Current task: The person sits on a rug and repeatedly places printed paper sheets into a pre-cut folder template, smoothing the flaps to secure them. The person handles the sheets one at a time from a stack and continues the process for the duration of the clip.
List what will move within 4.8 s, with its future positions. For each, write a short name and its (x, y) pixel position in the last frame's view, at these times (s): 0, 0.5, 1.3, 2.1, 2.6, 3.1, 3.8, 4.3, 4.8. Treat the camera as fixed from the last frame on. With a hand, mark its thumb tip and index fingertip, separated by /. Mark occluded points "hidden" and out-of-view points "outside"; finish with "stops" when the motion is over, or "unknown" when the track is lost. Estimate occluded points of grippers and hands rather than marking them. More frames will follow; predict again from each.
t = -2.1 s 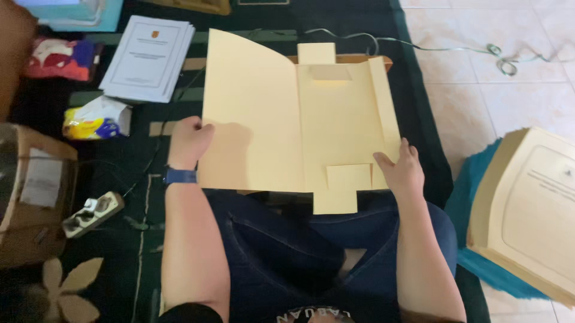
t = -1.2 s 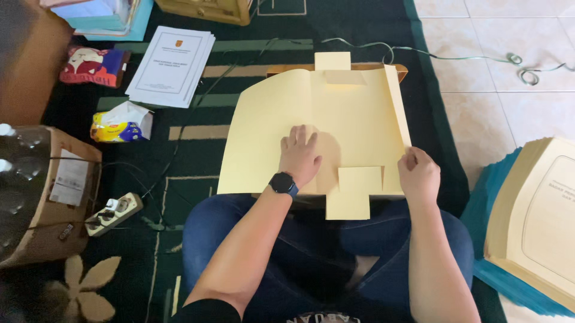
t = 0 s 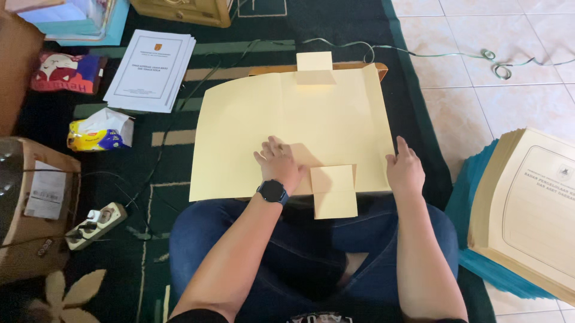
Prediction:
yellow paper folder: (295, 133) (290, 134) (289, 135) (288, 135) (287, 135) (295, 132) (321, 125) (314, 133) (318, 133)
left hand: (303, 165)/(282, 146) (300, 153)/(289, 132) (301, 152)/(288, 131) (320, 205)/(312, 147) (327, 170)/(310, 144) (325, 157)/(304, 135) (305, 147)/(280, 130) (308, 154)/(287, 133) (307, 147)/(294, 127)
right hand: (390, 157)/(399, 139) (350, 126)/(366, 108) (349, 202)/(351, 146) (298, 119)/(314, 99) (294, 81)/(302, 66) (344, 118)/(361, 99) (367, 132)/(382, 115) (365, 140)/(385, 122) (362, 142)/(376, 124)

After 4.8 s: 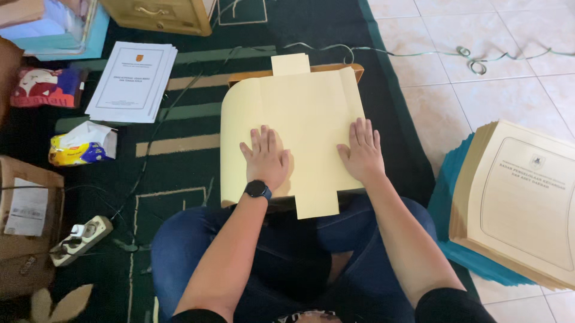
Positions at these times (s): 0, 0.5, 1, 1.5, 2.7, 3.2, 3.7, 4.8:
yellow paper folder: (295, 136) (298, 135) (303, 137) (308, 136) (234, 148) (234, 148) hidden hidden
yellow paper folder: (526, 193) (526, 193) (526, 193) (523, 201) (303, 131) (306, 129) (280, 133) (294, 135)
left hand: (286, 151)/(272, 132) (297, 155)/(288, 136) (343, 172)/(340, 157) (354, 170)/(342, 158) (315, 154)/(311, 155) (309, 151)/(310, 157) (193, 145)/(197, 153) (289, 157)/(281, 137)
right hand: (338, 144)/(352, 126) (336, 150)/(355, 129) (447, 193)/(453, 186) (478, 218)/(479, 224) (341, 158)/(338, 141) (306, 178)/(318, 162) (372, 161)/(372, 151) (361, 162)/(361, 153)

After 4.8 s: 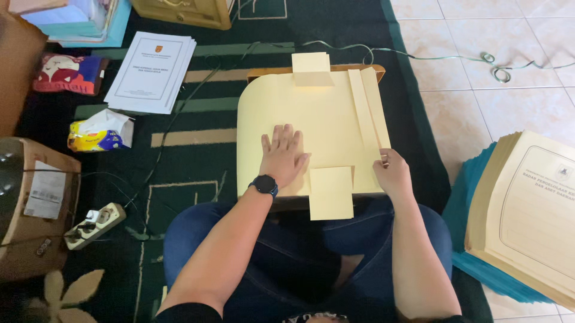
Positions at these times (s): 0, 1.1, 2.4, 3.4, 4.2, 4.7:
left hand: (307, 154)/(298, 133) (306, 156)/(300, 133) (319, 170)/(304, 138) (323, 198)/(312, 144) (324, 194)/(311, 144) (331, 150)/(328, 125)
right hand: (379, 163)/(379, 153) (369, 160)/(371, 143) (317, 209)/(335, 155) (291, 83)/(294, 65) (355, 124)/(369, 104) (364, 172)/(378, 148)

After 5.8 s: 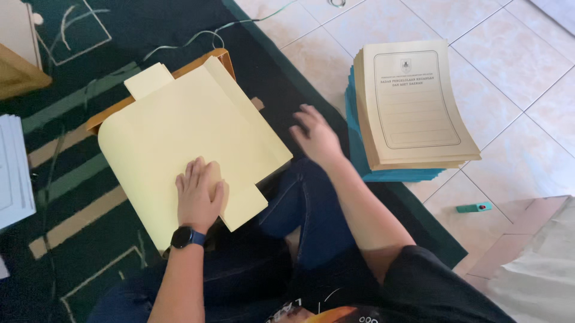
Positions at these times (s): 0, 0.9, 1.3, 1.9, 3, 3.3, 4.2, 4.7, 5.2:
yellow paper folder: (193, 148) (192, 148) (191, 149) (140, 184) stops
yellow paper folder: (415, 100) (419, 101) (417, 101) (414, 101) (385, 106) (378, 107) (209, 129) stops
left hand: (221, 184)/(211, 166) (223, 182)/(211, 162) (224, 183)/(212, 162) (367, 157)/(368, 150) unknown
right hand: (294, 131)/(296, 116) (373, 124)/(385, 118) (368, 131)/(380, 119) (461, 136)/(472, 134) unknown

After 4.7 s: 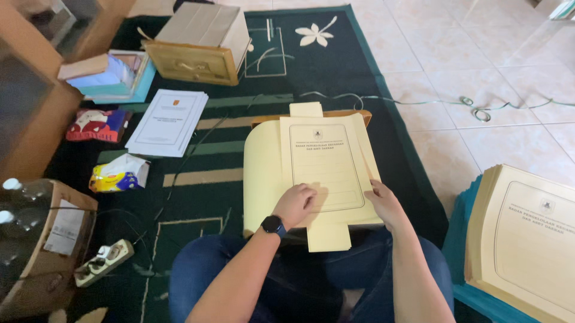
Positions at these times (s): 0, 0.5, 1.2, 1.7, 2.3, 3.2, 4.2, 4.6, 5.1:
yellow paper folder: (328, 166) (321, 166) (316, 157) (303, 160) (294, 169) (305, 171) (300, 172) stops
left hand: (312, 199)/(314, 199) (316, 199)/(319, 198) (315, 179)/(323, 182) (267, 173)/(267, 163) (211, 195)/(206, 194) (299, 185)/(289, 166) (313, 195)/(296, 170) (314, 195)/(296, 170) (320, 223)/(308, 181)
right hand: (364, 193)/(369, 183) (368, 194)/(371, 180) (344, 189)/(332, 177) (350, 192)/(357, 181) (383, 192)/(385, 180) (380, 191)/(382, 176) (337, 135)/(346, 120) (343, 209)/(348, 173) (335, 209)/(351, 176)

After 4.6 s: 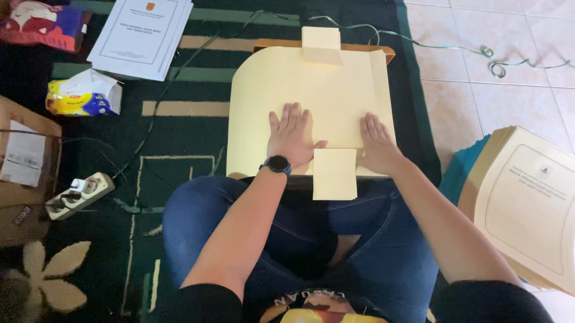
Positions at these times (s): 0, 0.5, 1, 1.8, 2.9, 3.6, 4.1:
yellow paper folder: (310, 112) (311, 114) (311, 115) (315, 111) (319, 110) (330, 118) (334, 118)
left hand: (328, 142)/(307, 111) (333, 173)/(321, 126) (330, 176)/(321, 126) (331, 163)/(320, 119) (311, 85)/(300, 64) (351, 173)/(333, 148) (355, 174)/(336, 148)
right hand: (351, 159)/(362, 120) (345, 158)/(365, 124) (306, 99)/(320, 75) (313, 48)/(328, 38) (353, 143)/(373, 121) (462, 197)/(477, 190) (469, 222)/(487, 234)

